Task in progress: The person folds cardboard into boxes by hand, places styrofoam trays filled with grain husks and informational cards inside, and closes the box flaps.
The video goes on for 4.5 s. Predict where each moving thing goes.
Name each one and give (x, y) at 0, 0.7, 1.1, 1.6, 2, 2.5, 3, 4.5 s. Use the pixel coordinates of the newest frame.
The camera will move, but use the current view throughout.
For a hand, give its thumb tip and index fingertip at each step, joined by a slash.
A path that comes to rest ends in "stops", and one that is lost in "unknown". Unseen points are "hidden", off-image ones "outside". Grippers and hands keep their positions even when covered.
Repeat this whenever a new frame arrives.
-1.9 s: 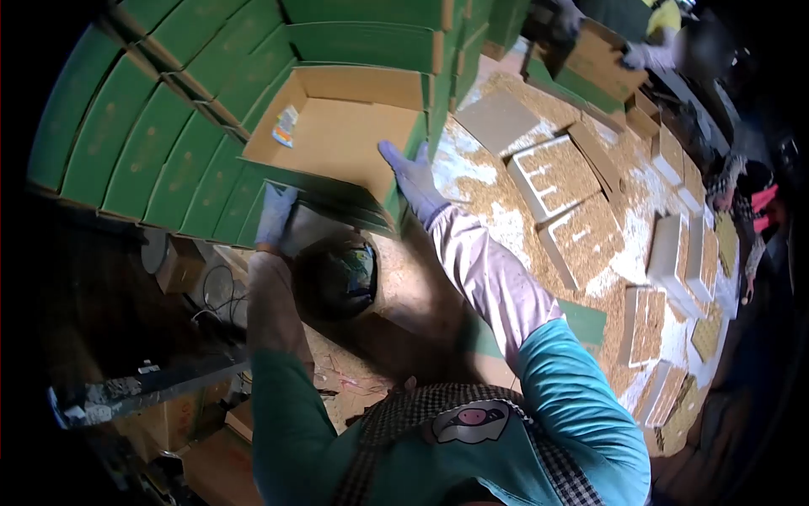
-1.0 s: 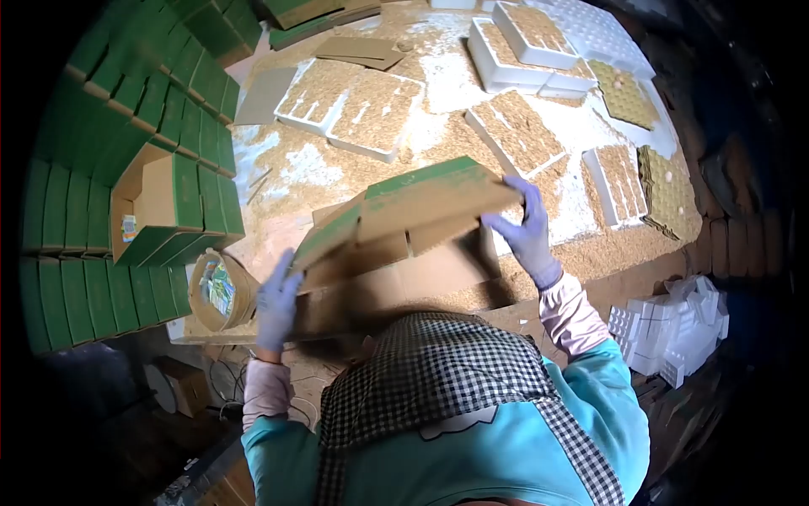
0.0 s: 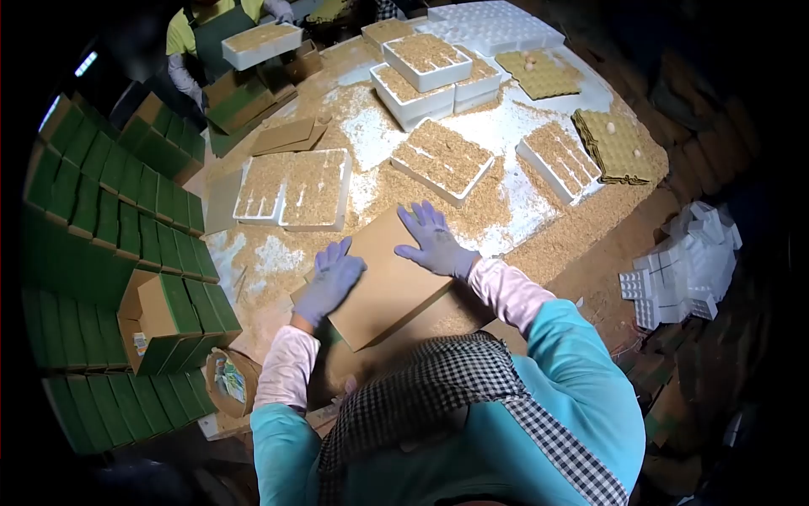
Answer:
green cardboard box: (379, 278) (358, 284) (362, 284) (364, 275) (354, 279) (365, 290) (368, 276) (366, 286)
styrofoam tray of husks: (557, 162) (557, 162) (553, 162) (545, 151) (405, 229) (362, 293) (362, 287) (324, 312)
cardboard sheet: (222, 201) (222, 201) (222, 201) (222, 201) (222, 201) (222, 201) (221, 203) (338, 223)
left hand: (361, 283)/(352, 267) (310, 309)/(297, 293) (318, 312)/(297, 294) (318, 303)/(298, 286) (321, 287)/(306, 276) (263, 288)/(258, 279) (234, 212)/(216, 215) (235, 387)/(237, 382)
right hand: (404, 248)/(407, 215) (404, 258)/(400, 252) (574, 184)/(571, 196) (569, 170)/(571, 170) (463, 206)/(466, 181) (394, 276)/(388, 244) (385, 281)/(385, 248) (365, 246)/(372, 231)

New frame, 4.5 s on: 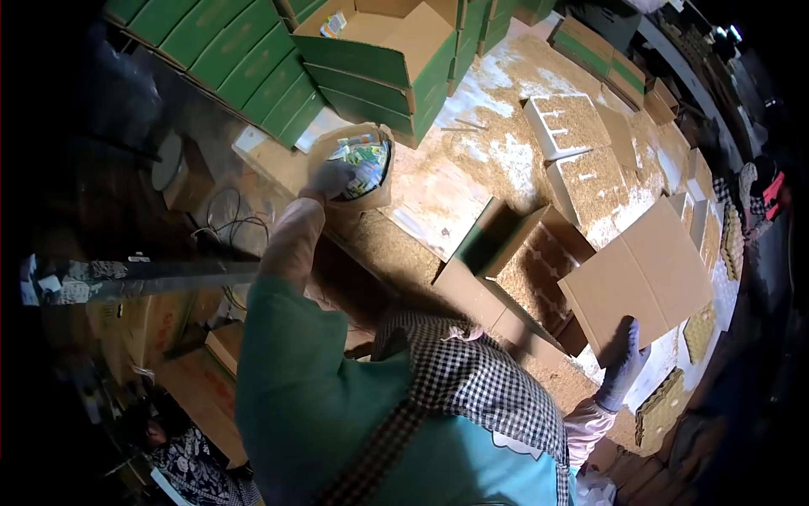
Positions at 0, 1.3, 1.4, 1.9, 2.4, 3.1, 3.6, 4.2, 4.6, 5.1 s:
green cardboard box: (537, 281) (537, 281) (539, 276) (547, 230) (366, 5) (380, 11) stops
green cardboard box: (474, 272) (474, 272) (474, 272) (474, 272) (474, 272) (503, 279) (543, 259) (524, 280) (523, 231) (471, 234)
cardboard sheet: (636, 281) (562, 285) (562, 285) (548, 232) (351, 1) hidden hidden hidden hidden hidden
left hand: (350, 171)/(354, 170) (534, 265)/(552, 239) (530, 258)/(534, 231) (480, 191)/(475, 158) (316, 60)/(307, 50) (460, 302)/(476, 264) (574, 289)/(595, 253) (561, 292)/(577, 271) (533, 244)/(530, 212) (461, 236)/(464, 197)
right hand: (636, 323)/(638, 315) (595, 326)/(602, 313) (579, 320)/(591, 309) (590, 265)/(579, 253) outside/(456, 15) (534, 356)/(580, 352) (641, 297)/(651, 290) (610, 350)/(633, 335) (608, 316)/(604, 299) (657, 317)/(657, 317)

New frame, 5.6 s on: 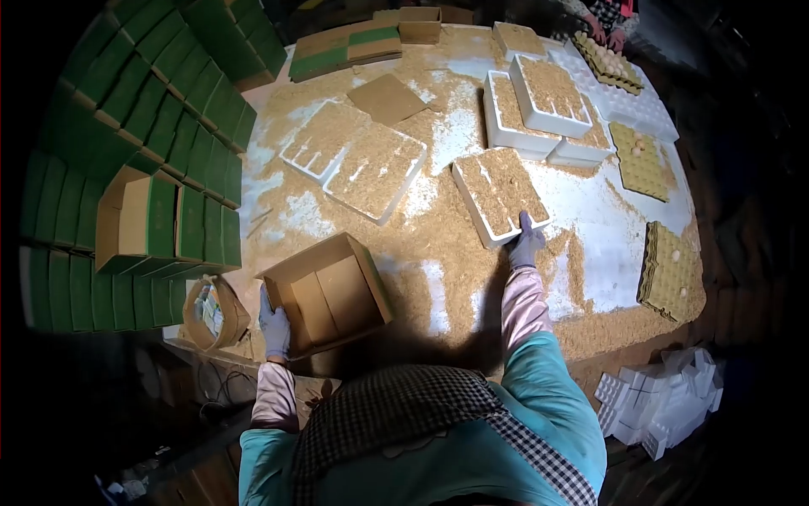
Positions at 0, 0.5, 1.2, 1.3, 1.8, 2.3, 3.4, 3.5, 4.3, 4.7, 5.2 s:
green cardboard box: (325, 297) (314, 289) (317, 284) (323, 281) (333, 283) (333, 283) (333, 283) (333, 283) (293, 277) (132, 140) hidden
styrofoam tray of husks: (499, 194) (389, 251) (332, 284) (332, 284) (332, 284) (332, 284) (332, 284) hidden hidden hidden hidden
cardboard sheet: (387, 99) (387, 99) (387, 99) (387, 99) (392, 97) (459, 183) (332, 283) (332, 286) (302, 279) (124, 127) hidden
left hand: (278, 308)/(263, 283) (284, 273)/(282, 257) (279, 286)/(269, 267) (283, 283)/(276, 267) (293, 279)/(287, 266) (207, 312)/(206, 309) (242, 304)/(235, 289) (260, 305)/(253, 285) (252, 297)/(254, 281) (110, 262)/(108, 254) (147, 369)/(132, 363)
right hand: (523, 214)/(531, 222) (427, 257)/(447, 224) (332, 253)/(342, 243) (345, 180)/(353, 178) (404, 107)/(428, 90) (484, 225)/(499, 213) (370, 314)/(357, 310) (364, 313)/(355, 303) (335, 269)/(344, 243) (168, 167)/(174, 147) (183, 253)/(187, 239)

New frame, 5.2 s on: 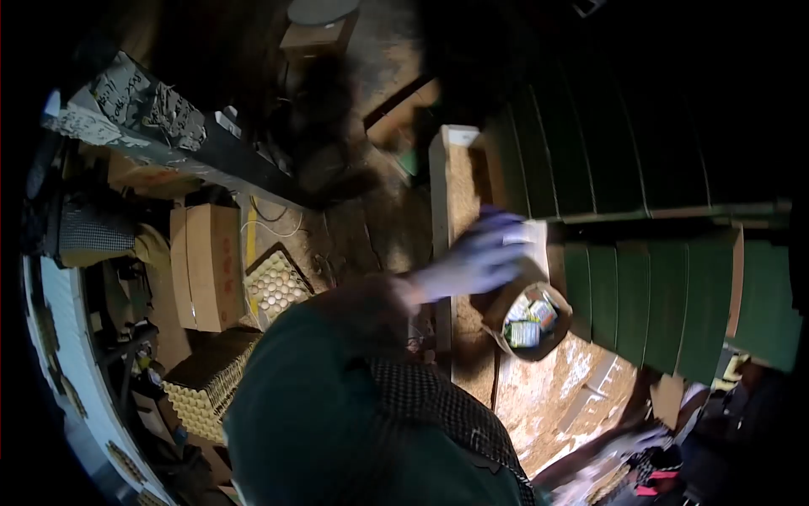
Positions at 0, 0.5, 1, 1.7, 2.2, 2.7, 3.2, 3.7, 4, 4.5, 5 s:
green cardboard box: hidden hidden hidden hidden hidden (527, 437) (519, 432) (554, 468) (554, 440) (550, 460) (548, 426)
bundle of flattened boxes: hidden (402, 114) (407, 115) (374, 116) (447, 241) (537, 467) (524, 446) (544, 474) stops
left hand: (511, 269)/(531, 235) (210, 154)/(188, 142) (357, 234)/(352, 226) (160, 148)/(132, 148) (299, 240)/(300, 199) (500, 438)/(507, 437) (484, 428)/(522, 406) (577, 451)/(574, 438) (517, 463)/(535, 454) (559, 460)/(568, 451) (553, 384)/(558, 384)
right hand: (620, 379)/(625, 375) (393, 184)/(398, 192) (412, 164)/(413, 164) (379, 191)/(378, 184) (461, 397)/(475, 356) outside/(508, 497) (487, 476)/(504, 479) outside (566, 466)/(580, 474) (556, 500)/(569, 498) (564, 479)/(584, 471)

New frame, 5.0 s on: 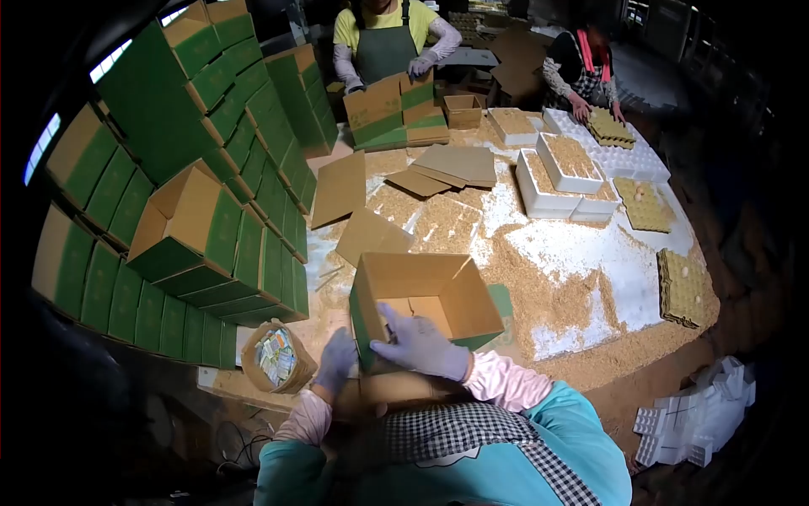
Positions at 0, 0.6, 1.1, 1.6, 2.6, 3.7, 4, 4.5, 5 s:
green cardboard box: (423, 307) (402, 352) (403, 350) (438, 364) (420, 346) (420, 346) (420, 346) (420, 346) (414, 337)
styrofoam tray of husks: (447, 225) (442, 230) (465, 225) (431, 342) (418, 348) (418, 348) (418, 348) hidden hidden
cardboard sheet: (372, 235) (372, 235) (372, 235) (372, 235) (353, 264) (412, 226) (501, 258) (538, 290) (539, 286)
cardboard sheet: hidden hidden hidden hidden hidden (354, 265) (356, 278) (418, 343) (411, 343)
colorful information card: hidden hidden hidden hidden (278, 349) (418, 323) (418, 323) hidden hidden
left hand: (327, 336)/(337, 324) (340, 366)/(329, 348) (354, 334)/(343, 313) (370, 313)/(377, 298) (280, 379)/(275, 372) (367, 266)/(367, 260) (347, 260)/(340, 259) (414, 375)/(428, 361) (392, 350)/(377, 334)
right hand: (376, 345)/(380, 304) (443, 240)/(464, 251) (501, 231)/(497, 216) (453, 310)/(437, 306) (365, 274)/(380, 247) (438, 248)/(442, 241) (522, 255)/(523, 254) (540, 292)/(555, 277) (441, 355)/(439, 326)

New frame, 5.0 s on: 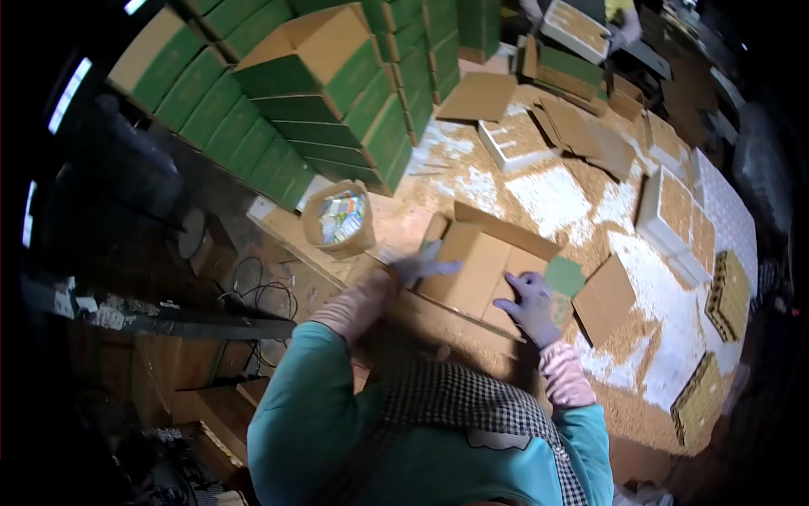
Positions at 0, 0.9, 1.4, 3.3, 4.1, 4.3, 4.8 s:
green cardboard box: (483, 268) (292, 35) (314, 32) stops
green cardboard box: (559, 281) (559, 281) (486, 275) (582, 267) (579, 242) (566, 245) (529, 242)
styrofoam tray of husks: (667, 209) (667, 209) (667, 209) (667, 209) (670, 208) (670, 209) (612, 240)
left hand: (459, 268)/(452, 245) (258, 81)/(247, 89) (422, 316)/(427, 271) (466, 222)/(473, 220) (474, 232)/(481, 221) (465, 232)/(473, 217) (461, 214)/(477, 206)
right hand: (501, 301)/(516, 272) (324, 18)/(353, 25) (506, 354)/(560, 340) (475, 275)/(483, 262) (670, 221)/(661, 236) (664, 217)/(664, 257) (653, 282)/(655, 262)

